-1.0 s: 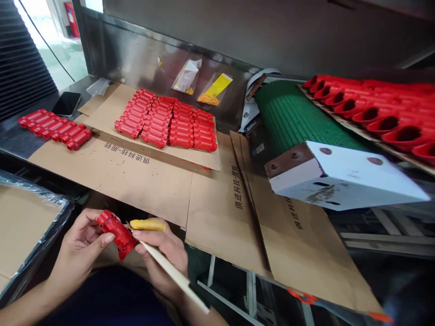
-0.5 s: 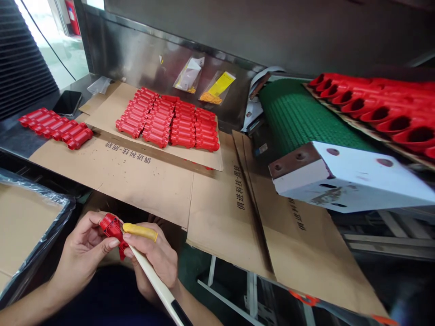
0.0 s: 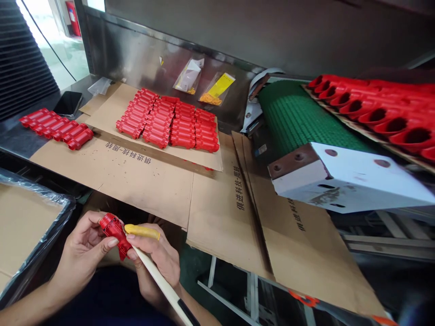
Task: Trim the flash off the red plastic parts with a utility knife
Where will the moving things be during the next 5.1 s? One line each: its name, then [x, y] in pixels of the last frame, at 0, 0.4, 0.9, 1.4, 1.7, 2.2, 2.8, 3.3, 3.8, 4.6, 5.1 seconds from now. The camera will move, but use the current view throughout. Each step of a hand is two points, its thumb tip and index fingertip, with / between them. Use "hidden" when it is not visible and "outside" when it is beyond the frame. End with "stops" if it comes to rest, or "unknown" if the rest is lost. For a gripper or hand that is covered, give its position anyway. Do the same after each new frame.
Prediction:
white utility knife: [159, 281] [167, 234] [165, 285] [165, 286] [163, 291] [185, 282] [160, 289] [193, 261] [187, 259] [186, 242] [181, 245]
red plastic tube part: [116, 231] [115, 237] [105, 228] [102, 230] [106, 231] [106, 231] [104, 239] [108, 233] [109, 219] [87, 143] [87, 143]
red plastic tube part: [128, 129] [128, 129] [128, 129] [128, 129] [128, 129] [128, 129] [128, 129] [128, 129] [128, 129] [132, 124] [126, 228]
left hand: [117, 235]/[111, 225] [101, 230]/[127, 221] [111, 231]/[109, 219] [112, 232]/[108, 220] [114, 232]/[110, 222] [114, 237]/[108, 222] [118, 243]/[108, 229] [116, 237]/[111, 223] [107, 211]/[104, 200] [125, 130]/[127, 128] [119, 225]/[118, 228]
right hand: [138, 248]/[133, 239] [133, 229]/[135, 240] [136, 257]/[131, 245] [137, 255]/[132, 244] [137, 257]/[130, 249] [145, 286]/[140, 275] [139, 259]/[134, 248] [162, 229]/[157, 222] [161, 234]/[157, 224] [164, 229]/[155, 227] [145, 231]/[145, 238]

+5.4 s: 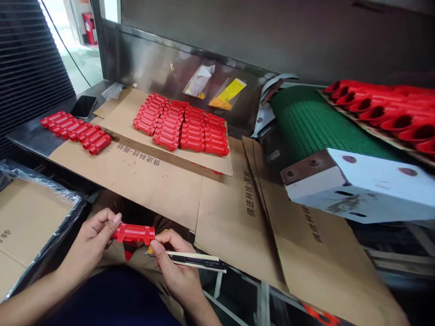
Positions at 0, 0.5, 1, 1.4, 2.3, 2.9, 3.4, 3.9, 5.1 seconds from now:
white utility knife: [187, 260] [169, 285] [176, 297] [175, 294] [166, 303] [166, 303] [159, 319] [171, 291] [173, 294]
red plastic tube part: [134, 235] [132, 226] [123, 226] [124, 226] [126, 237] [126, 238] [127, 232] [123, 226] [122, 229]
left hand: [120, 215]/[114, 233] [131, 218]/[124, 204] [119, 215]/[122, 204] [120, 219]/[123, 206] [132, 221]/[142, 218] [131, 220]/[141, 220] [130, 216]/[137, 212] [120, 228]/[109, 219] [117, 228]/[111, 221]
right hand: [152, 238]/[151, 249] [139, 249]/[134, 247] [147, 270]/[140, 257] [143, 271]/[137, 256] [130, 277]/[126, 268] [131, 278]/[126, 272] [131, 294]/[125, 288] [150, 260]/[146, 244] [150, 265]/[147, 250]

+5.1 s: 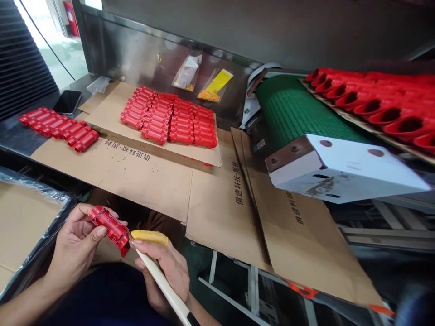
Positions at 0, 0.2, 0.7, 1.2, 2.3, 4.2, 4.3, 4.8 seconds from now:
white utility knife: [163, 284] [162, 288] [175, 247] [165, 278] [182, 273] [169, 303] [177, 307] [159, 284]
red plastic tube part: [109, 225] [111, 225] [115, 228] [117, 229] [121, 236] [112, 224] [110, 226] [107, 235]
left hand: [106, 225]/[100, 218] [109, 221]/[102, 213] [113, 224]/[109, 214] [114, 228]/[109, 219] [117, 229]/[112, 214] [120, 228]/[119, 228] [119, 231]/[117, 219] [120, 240]/[113, 225]
right hand: [141, 259]/[137, 244] [139, 259]/[133, 246] [145, 241]/[140, 236] [139, 247]/[135, 233] [150, 237]/[144, 228] [136, 296]/[126, 283] [145, 321]/[136, 309] [139, 252]/[132, 244]

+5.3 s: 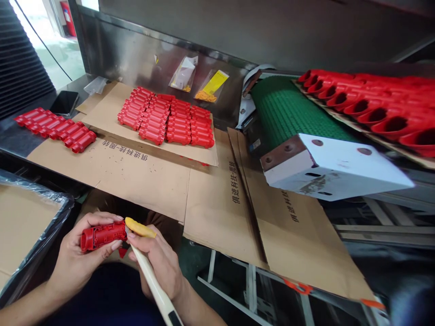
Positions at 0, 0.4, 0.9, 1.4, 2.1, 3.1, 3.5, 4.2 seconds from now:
white utility knife: [154, 283] [194, 255] [179, 260] [165, 278] [180, 275] [192, 254] [176, 232] [169, 250]
red plastic tube part: [104, 235] [106, 230] [107, 226] [108, 221] [104, 212] [93, 160] [90, 143] [90, 143]
red plastic tube part: [129, 121] [129, 121] [129, 121] [129, 121] [129, 121] [126, 120] [121, 222] [121, 235]
left hand: [118, 236]/[113, 225] [118, 233]/[113, 219] [118, 231]/[113, 215] [111, 224]/[115, 207] [106, 205]/[109, 183] [120, 122]/[121, 120] [118, 233]/[114, 221] [125, 231]/[132, 228]
right hand: [137, 250]/[129, 239] [163, 229]/[159, 220] [153, 238]/[148, 228] [135, 258]/[126, 245] [157, 248]/[148, 240] [167, 238]/[163, 233] [141, 224]/[142, 227] [136, 237]/[138, 243]

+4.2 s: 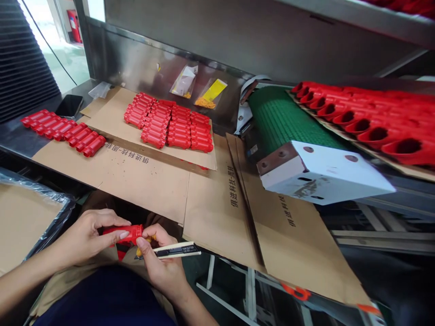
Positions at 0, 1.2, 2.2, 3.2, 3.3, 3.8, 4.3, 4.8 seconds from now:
white utility knife: [170, 251] [201, 270] [168, 244] [158, 275] [161, 273] [163, 280] [162, 274] [155, 280]
red plastic tube part: [123, 235] [132, 236] [124, 217] [114, 216] [112, 216] [112, 220] stops
left hand: [127, 231]/[133, 228] [112, 239]/[108, 221] [111, 218]/[113, 210] [113, 210]/[114, 197] [111, 210]/[112, 196] [111, 215]/[112, 204] stops
right hand: [138, 237]/[139, 244] [148, 249]/[150, 245] [140, 224]/[140, 233] [130, 243]/[129, 236] [133, 248]/[131, 236] [134, 259]/[127, 249] [133, 256]/[126, 246] [129, 257]/[123, 250]

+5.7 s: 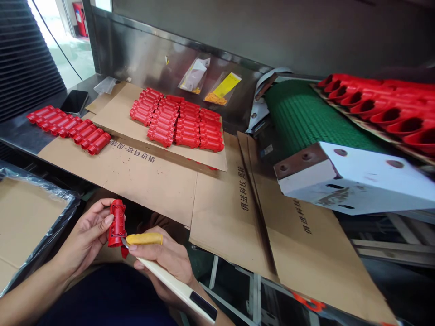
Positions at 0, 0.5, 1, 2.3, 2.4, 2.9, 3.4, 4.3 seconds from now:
white utility knife: [171, 283] [165, 300] [168, 289] [177, 268] [168, 279] [160, 285] [162, 286] [169, 282]
left hand: [115, 216]/[117, 203] [117, 213]/[117, 202] [113, 214]/[113, 202] [113, 212]/[113, 199] [114, 214]/[112, 201] [112, 221]/[106, 209] [113, 222]/[107, 209] [110, 228]/[103, 218]
right hand: [137, 261]/[131, 252] [125, 307]/[123, 302] [134, 261]/[128, 251] [148, 246]/[143, 235] [146, 247]/[140, 234] [143, 253]/[135, 238] [143, 255]/[136, 240] [144, 253]/[140, 240]

